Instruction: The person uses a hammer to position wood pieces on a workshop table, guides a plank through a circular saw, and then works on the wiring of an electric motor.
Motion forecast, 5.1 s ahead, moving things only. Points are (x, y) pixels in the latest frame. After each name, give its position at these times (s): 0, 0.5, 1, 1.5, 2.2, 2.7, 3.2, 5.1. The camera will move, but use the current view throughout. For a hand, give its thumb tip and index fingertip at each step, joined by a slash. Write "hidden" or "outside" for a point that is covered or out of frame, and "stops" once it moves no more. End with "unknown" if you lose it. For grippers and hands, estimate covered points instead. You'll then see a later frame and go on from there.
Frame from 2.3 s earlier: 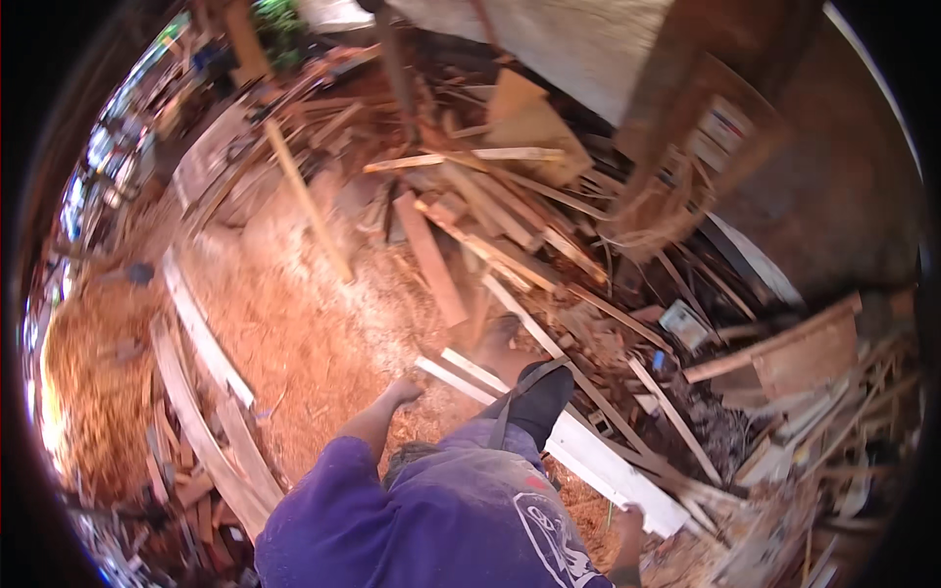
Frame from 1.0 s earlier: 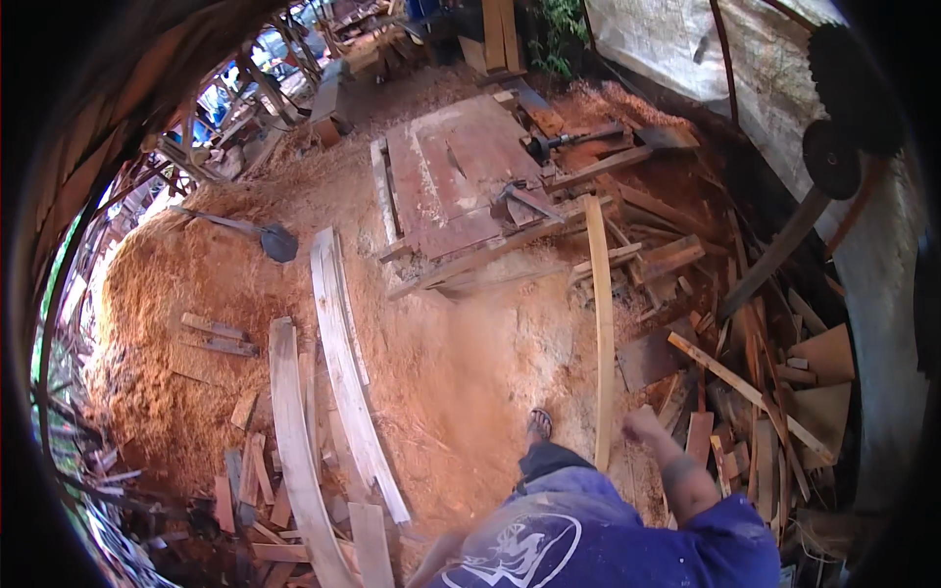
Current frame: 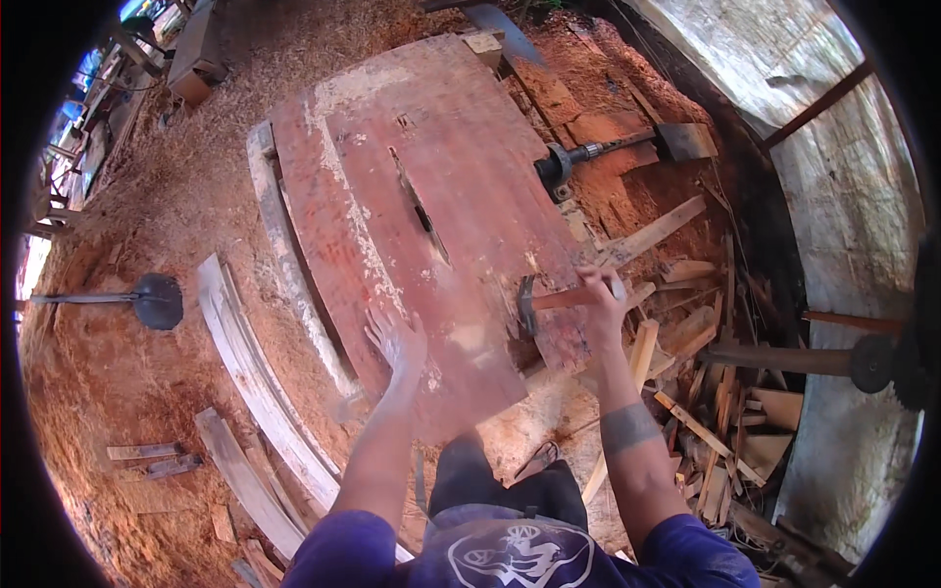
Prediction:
claw hammer with wooden handle: (559, 300) (509, 236) (515, 233) (524, 250) (740, 377) (580, 216) (451, 104) (722, 353)
left hand: (409, 314)/(387, 299) (404, 310)/(378, 296) (398, 306)/(373, 293) (402, 305)/(377, 294) (477, 331)/(463, 309) (358, 243)/(335, 239) (381, 231)/(355, 224) (464, 462)/(463, 464)
right hand: (588, 278)/(593, 277) (497, 181)/(502, 188) (496, 172)/(500, 187) (517, 176)/(513, 191) (805, 419)/(784, 437) (659, 176)/(665, 209) (417, 42)/(422, 48) (735, 361)/(730, 367)

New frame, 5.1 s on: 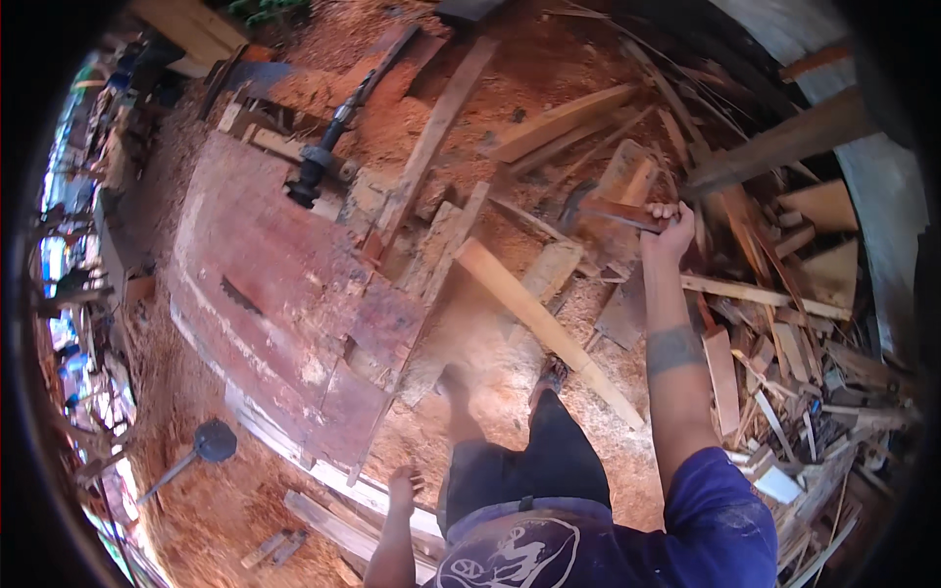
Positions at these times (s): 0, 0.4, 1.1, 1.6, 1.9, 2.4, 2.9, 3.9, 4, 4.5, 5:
claw hammer with wooden handle: (617, 215) (621, 242) (607, 234) (604, 235) (594, 224) (610, 221) (530, 259) (486, 374) (469, 371) (486, 377) (555, 346)
worn reddish saw table top with blade slot: (279, 287) (303, 282) (290, 293) (294, 298) (294, 298) (294, 298) (294, 298) (302, 284) (298, 287) (290, 285) (218, 305)
left hand: (409, 464)/(415, 465) (364, 429)/(382, 423) (355, 430)/(365, 415) (425, 453)/(434, 457) (457, 473)/(461, 478) (435, 464)/(439, 466) (410, 464)/(416, 465) (348, 431)/(369, 421) (350, 431)/(372, 425) (343, 441)/(367, 438) (219, 515)/(226, 494)
right hand: (682, 202)/(675, 216) (654, 293)/(652, 286) (561, 352)/(580, 332) (612, 275)/(620, 252) (612, 242)/(616, 224) (611, 237)/(625, 231) (488, 309)/(501, 301) (455, 386)/(462, 388) (448, 385)/(457, 378) (469, 392)/(475, 391) (544, 400)/(556, 378)

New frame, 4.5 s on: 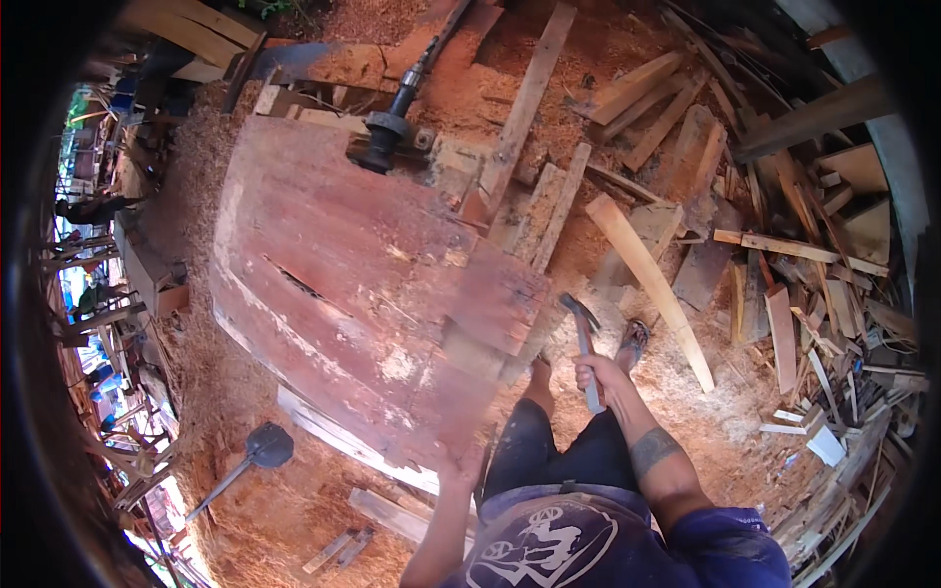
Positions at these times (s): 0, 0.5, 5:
claw hammer with wooden handle: (585, 347) (664, 306) hidden
long yellowish wooden plank: (656, 288) (656, 288) (176, 118)
worn reddish saw table top with blade slot: (353, 276) (284, 303) hidden
left hand: (436, 437)/(461, 431) (321, 555)/(325, 528) unknown
right hand: (576, 364)/(581, 362) (670, 357)/(676, 334) (117, 170)/(122, 131)

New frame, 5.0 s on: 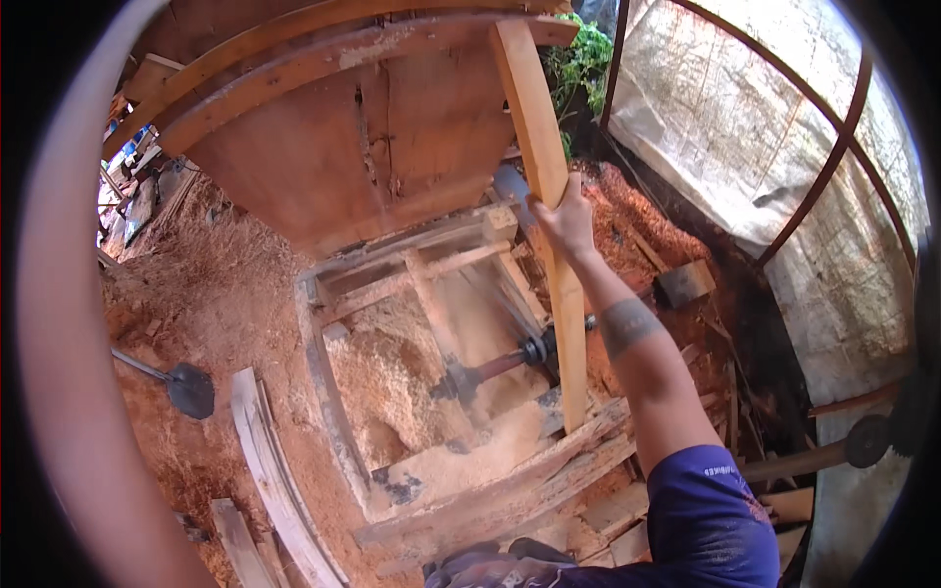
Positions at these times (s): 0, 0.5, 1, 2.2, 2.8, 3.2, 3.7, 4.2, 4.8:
long yellowish wooden plank: (550, 213) (541, 220) (552, 230) (538, 270) stops
right hand: (532, 196)/(560, 184) (510, 192)/(538, 182) (527, 194)/(558, 176) (592, 578)/(591, 587) outside outside (616, 573)/(614, 576) (627, 521)/(627, 524) (635, 516)/(636, 518)

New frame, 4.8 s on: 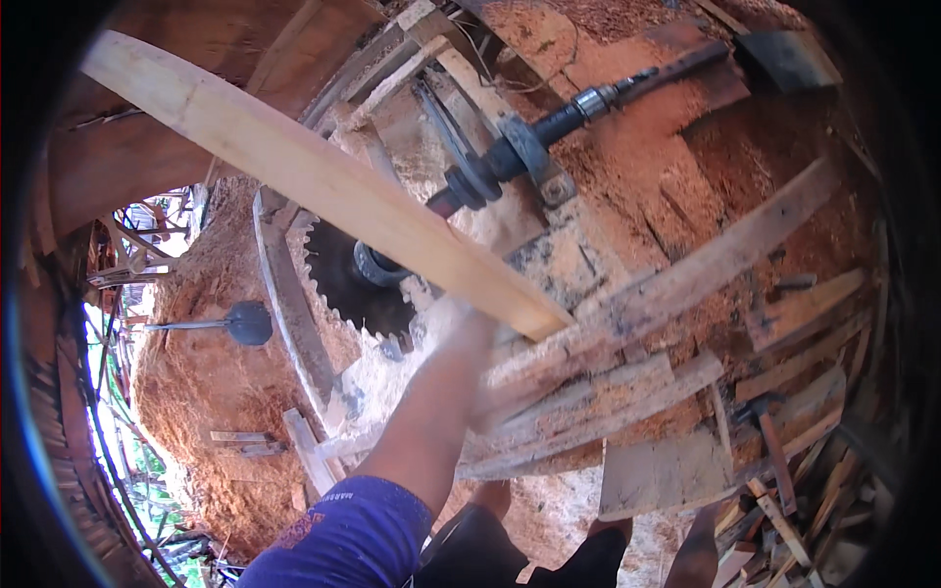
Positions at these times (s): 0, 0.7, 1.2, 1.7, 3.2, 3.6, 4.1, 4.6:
left hand: (495, 256)/(490, 256) (503, 280)/(503, 281) (499, 279)/(498, 277) (499, 280)/(499, 279) (402, 418)/(407, 391) (454, 580)/(457, 574) (388, 585)/(396, 584) (350, 549)/(354, 547)
right hand: (707, 463)/(710, 466) (520, 29)/(521, 22) (490, 65)/(496, 68) (485, 69)/(491, 73) (681, 461)/(680, 470) (663, 520)/(668, 525) (544, 556)/(556, 550) (364, 515)/(372, 516)

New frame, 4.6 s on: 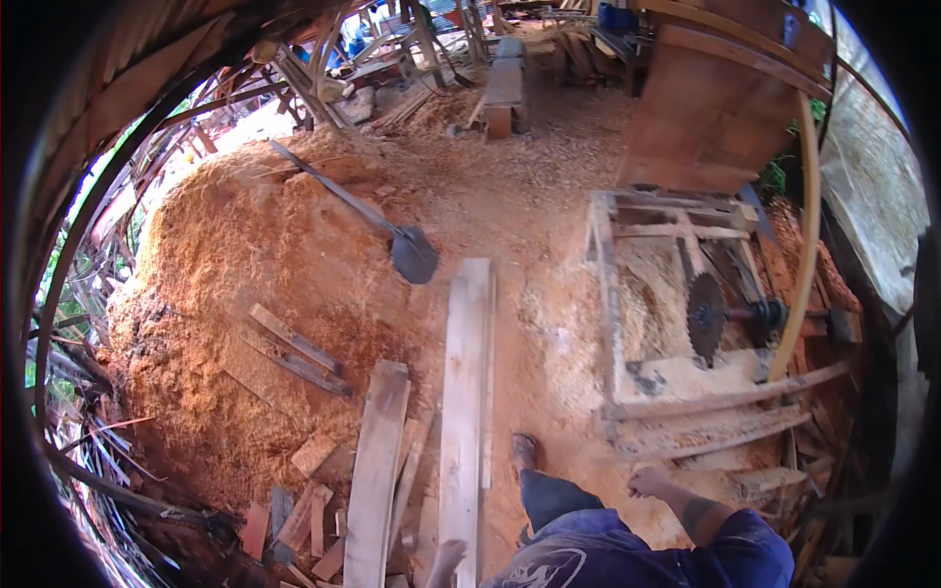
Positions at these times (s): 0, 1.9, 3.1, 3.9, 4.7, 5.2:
left hand: (461, 543)/(463, 541) (439, 135)/(441, 142) (436, 78)/(438, 81) (456, 52)/(455, 56) (456, 54)/(455, 57) (444, 53)/(446, 53)
right hand: (628, 481)/(628, 486) (492, 86)/(497, 89) (470, 58)/(470, 60) (481, 38)/(482, 39) (480, 36)/(481, 36) (449, 42)/(451, 43)

